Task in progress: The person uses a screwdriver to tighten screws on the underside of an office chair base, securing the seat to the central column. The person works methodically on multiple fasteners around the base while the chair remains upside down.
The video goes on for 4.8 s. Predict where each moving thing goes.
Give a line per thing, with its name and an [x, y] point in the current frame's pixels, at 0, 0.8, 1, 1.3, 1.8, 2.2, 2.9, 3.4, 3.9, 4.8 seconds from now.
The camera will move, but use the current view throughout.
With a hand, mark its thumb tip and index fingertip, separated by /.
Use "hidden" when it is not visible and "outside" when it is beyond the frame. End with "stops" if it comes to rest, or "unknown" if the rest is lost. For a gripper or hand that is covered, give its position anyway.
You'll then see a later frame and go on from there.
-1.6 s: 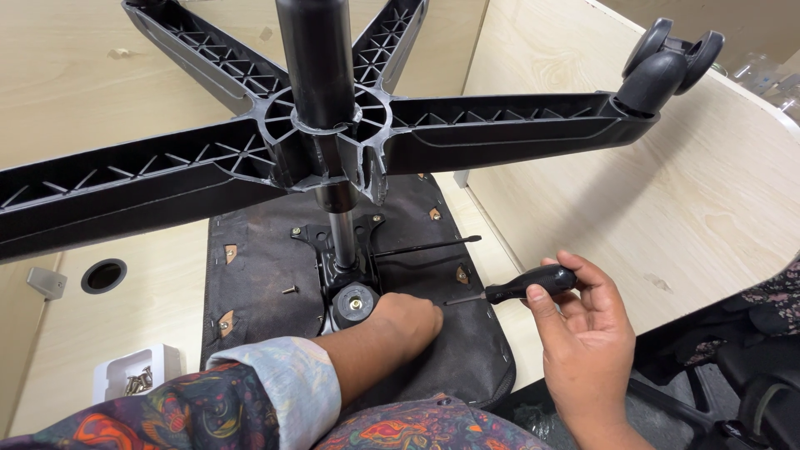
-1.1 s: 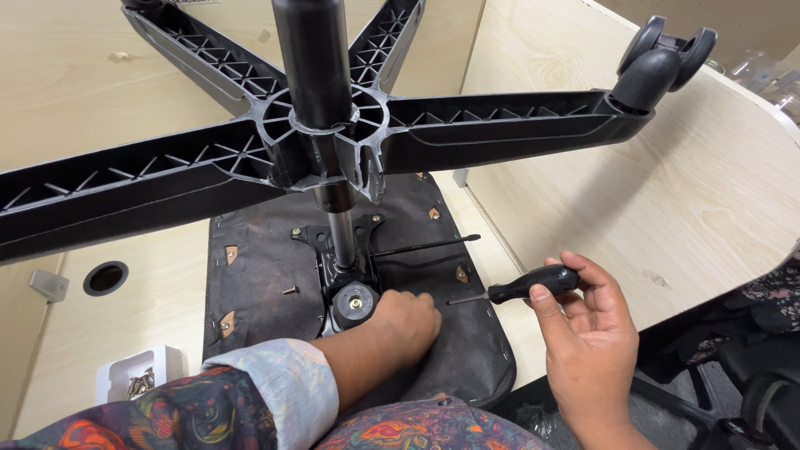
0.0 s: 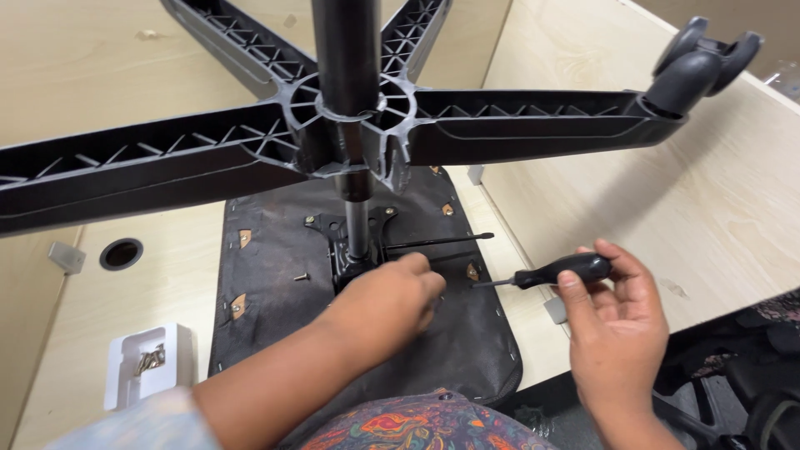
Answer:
black-handled screwdriver: [552, 273] [516, 246] [515, 241] [513, 242] [507, 241] [500, 239] [507, 237] [503, 235] stops
long metal screw: hidden [270, 311] [284, 310] stops
left hand: [421, 313]/[425, 301] [268, 323]/[266, 310] [282, 319]/[278, 305] stops
right hand: [566, 277]/[595, 245] [525, 242]/[544, 212] [522, 240]/[540, 208] [518, 238]/[534, 207] [511, 237]/[527, 206] [504, 224]/[514, 206] [521, 221]/[526, 201] [521, 224]/[526, 204] [516, 222]/[516, 205] [514, 225]/[513, 205]

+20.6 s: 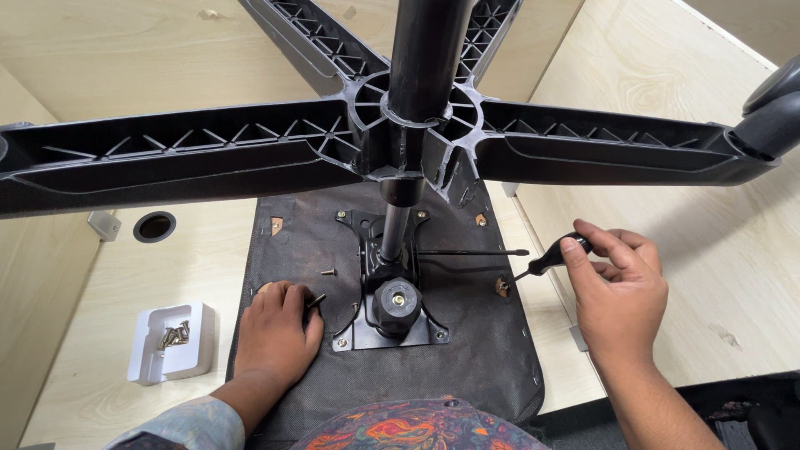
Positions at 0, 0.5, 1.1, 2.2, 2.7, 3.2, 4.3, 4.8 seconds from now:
right hand: [570, 246]/[578, 229] [574, 245]/[583, 228] [588, 244]/[583, 225] [565, 241]/[582, 220] [567, 242]/[577, 220] [578, 242]/[579, 223] [565, 246]/[571, 230] [569, 242]/[572, 227]

